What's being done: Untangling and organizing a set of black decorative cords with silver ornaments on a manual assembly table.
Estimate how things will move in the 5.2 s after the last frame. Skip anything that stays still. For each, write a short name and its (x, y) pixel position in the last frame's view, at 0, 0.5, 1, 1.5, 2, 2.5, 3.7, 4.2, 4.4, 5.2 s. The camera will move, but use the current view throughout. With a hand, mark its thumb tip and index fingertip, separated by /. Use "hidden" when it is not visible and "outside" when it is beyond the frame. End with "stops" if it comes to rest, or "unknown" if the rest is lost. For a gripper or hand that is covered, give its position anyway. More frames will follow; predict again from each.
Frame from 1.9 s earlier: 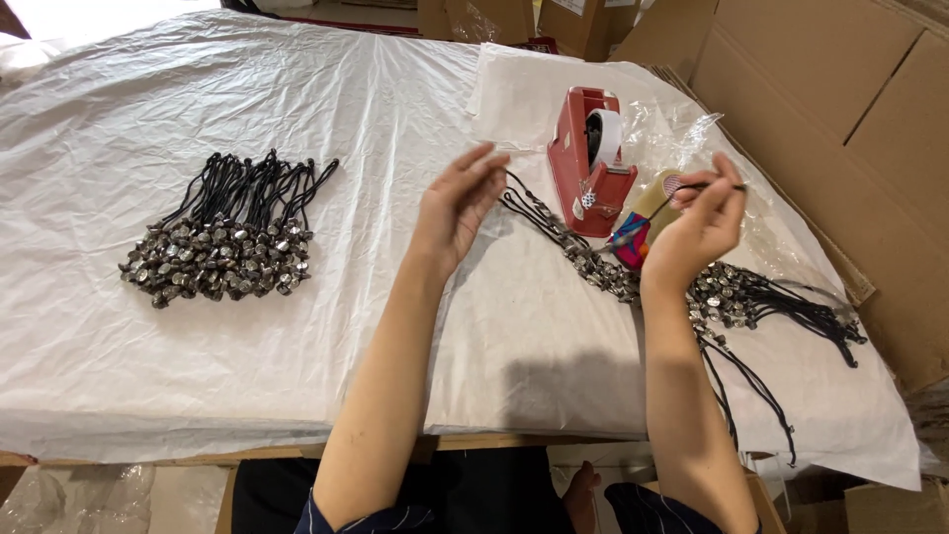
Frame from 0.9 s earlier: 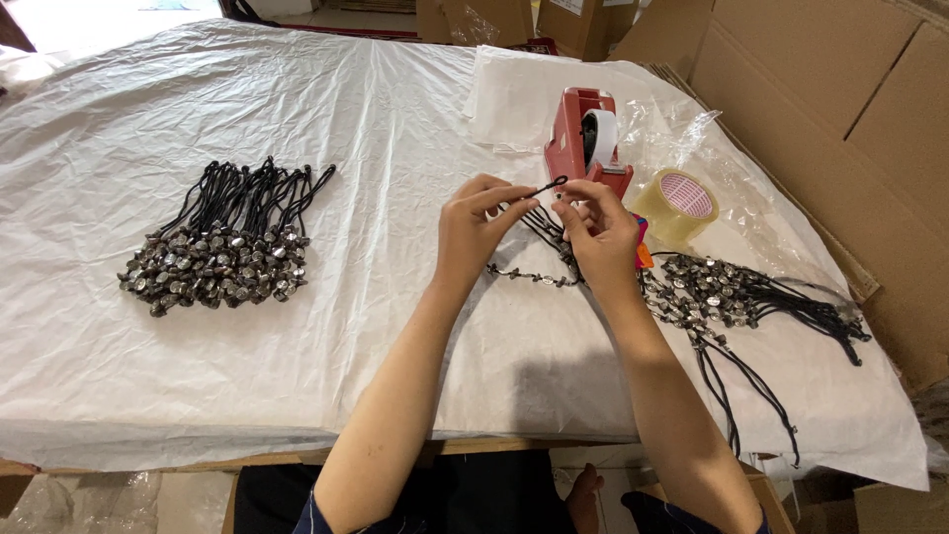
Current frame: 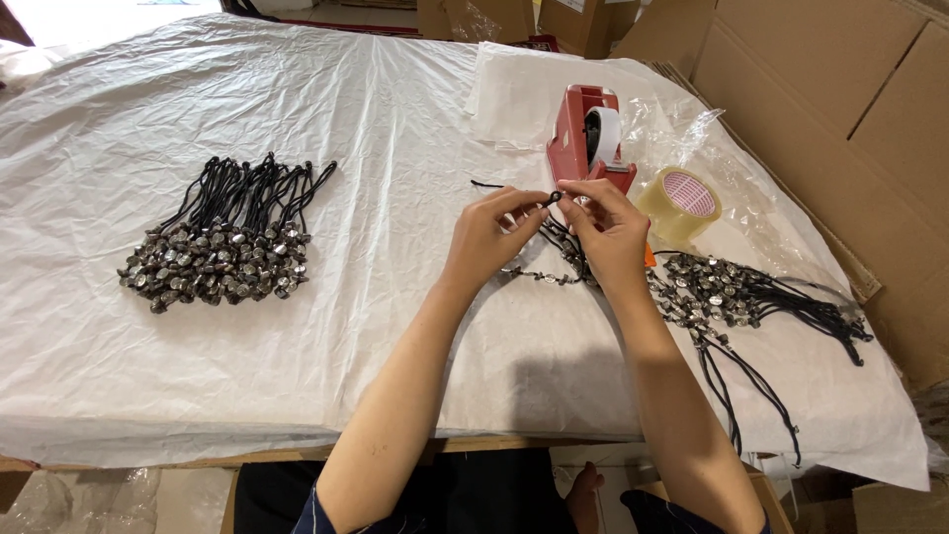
left hand: (547, 215)/(551, 197) (544, 213)/(544, 201) (545, 218)/(544, 208) (545, 219)/(544, 209) (550, 215)/(551, 203) (553, 228)/(555, 216) (536, 221)/(540, 213) (545, 220)/(547, 207) stops
right hand: (559, 197)/(562, 185) (556, 203)/(557, 193) (550, 207)/(552, 193) (549, 212)/(553, 196) (558, 206)/(558, 198) (563, 213)/(562, 205) (544, 215)/(544, 203) (550, 209)/(553, 199) (542, 211)/(544, 197) (543, 213)/(550, 191)

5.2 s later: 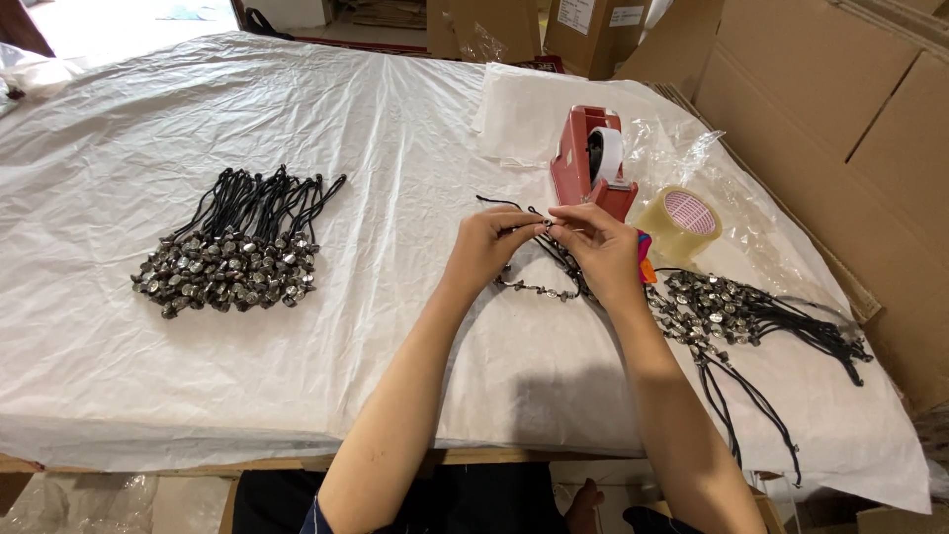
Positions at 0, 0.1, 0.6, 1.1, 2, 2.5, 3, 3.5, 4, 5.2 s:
black cord with silver ornaments: (537, 289) (537, 290) (536, 290) (536, 290) (534, 289) (537, 290) (540, 290) (541, 290) (541, 291) (541, 216)
left hand: (544, 228)/(548, 218) (543, 226)/(547, 216) (540, 229)/(546, 216) (544, 247)/(543, 241) (545, 236)/(543, 230) (544, 237)/(548, 227) (545, 236)/(548, 226) (546, 223)/(551, 218) (547, 228)/(549, 219) (530, 220)/(532, 218)
right hand: (547, 229)/(554, 207) (546, 228)/(553, 208) (546, 226)/(548, 216) (544, 248)/(545, 236) (548, 238)/(548, 221) (555, 237)/(554, 220) (545, 239)/(548, 219) (549, 230)/(553, 208) (547, 234)/(550, 214) (713, 202)/(717, 198)

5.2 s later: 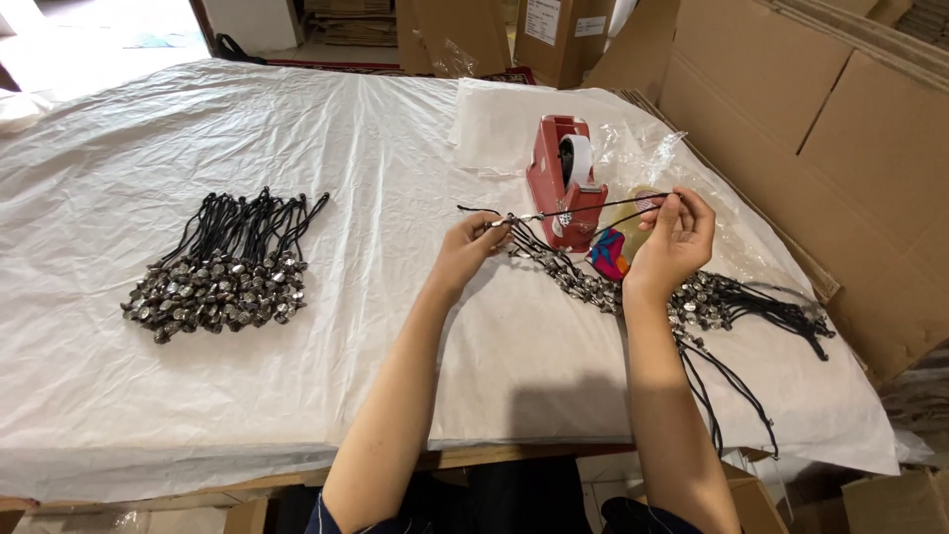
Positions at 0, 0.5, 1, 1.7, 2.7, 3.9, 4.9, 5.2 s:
black cord with silver ornaments: (519, 221) (546, 224) (506, 203) (456, 198) (170, 286) hidden hidden hidden
small multicolored cloth: (608, 255) (608, 255) (608, 255) (608, 255) (608, 255) hidden (614, 244) (635, 212)
left hand: (509, 225)/(511, 223) (514, 239)/(509, 215) (458, 196)/(463, 187) (415, 159)/(424, 156) (195, 249)/(211, 243) (256, 270)/(274, 253) (558, 286)/(562, 270) (564, 294)/(565, 286)
right hand: (677, 197)/(680, 193) (693, 208)/(696, 204) (649, 202)/(650, 206) (527, 248)/(528, 246) (533, 252)/(533, 260) (608, 234)/(602, 232) (611, 247)/(610, 233) (642, 213)/(642, 194)

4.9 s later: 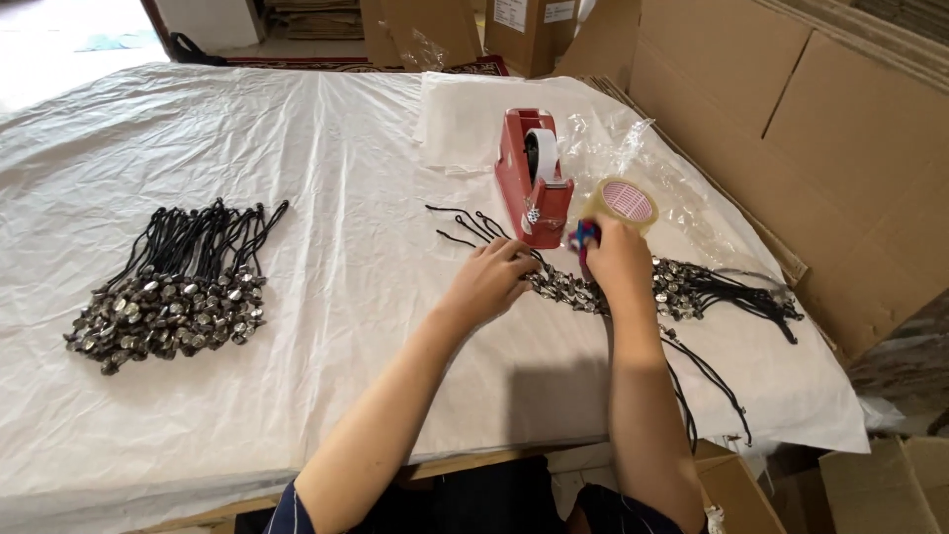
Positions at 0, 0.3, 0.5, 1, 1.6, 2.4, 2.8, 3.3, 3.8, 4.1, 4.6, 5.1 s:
small multicolored cloth: (587, 240) (605, 210) (610, 210) (522, 263) (639, 221) (542, 240) (516, 254) (527, 249) (532, 231) (534, 231) (506, 232) (496, 240)
black cord with silver ornaments: hidden (552, 294) (540, 282) (485, 224) (545, 232) (436, 282) (457, 280) (462, 283) (460, 283) (474, 294) stops
left hand: (533, 287)/(536, 270) (538, 295)/(539, 286) (539, 280)/(544, 272) (449, 189)/(455, 178) (455, 254)/(460, 243) (428, 198)/(436, 181) (482, 239)/(488, 228) (455, 220)/(451, 205) (422, 207)/(440, 192) (493, 221)/(491, 227) (495, 235)/(489, 225) (496, 235)/(485, 222)
right hand: (585, 243)/(584, 229) (612, 209)/(611, 190) (623, 208)/(612, 194) (492, 278)/(494, 247) (645, 193)/(626, 202) (512, 239)/(511, 219) (483, 246)/(484, 247) (499, 231)/(500, 233) (535, 223)/(524, 191) (528, 220)/(533, 193) (511, 231)/(515, 213) (495, 236)/(503, 215)

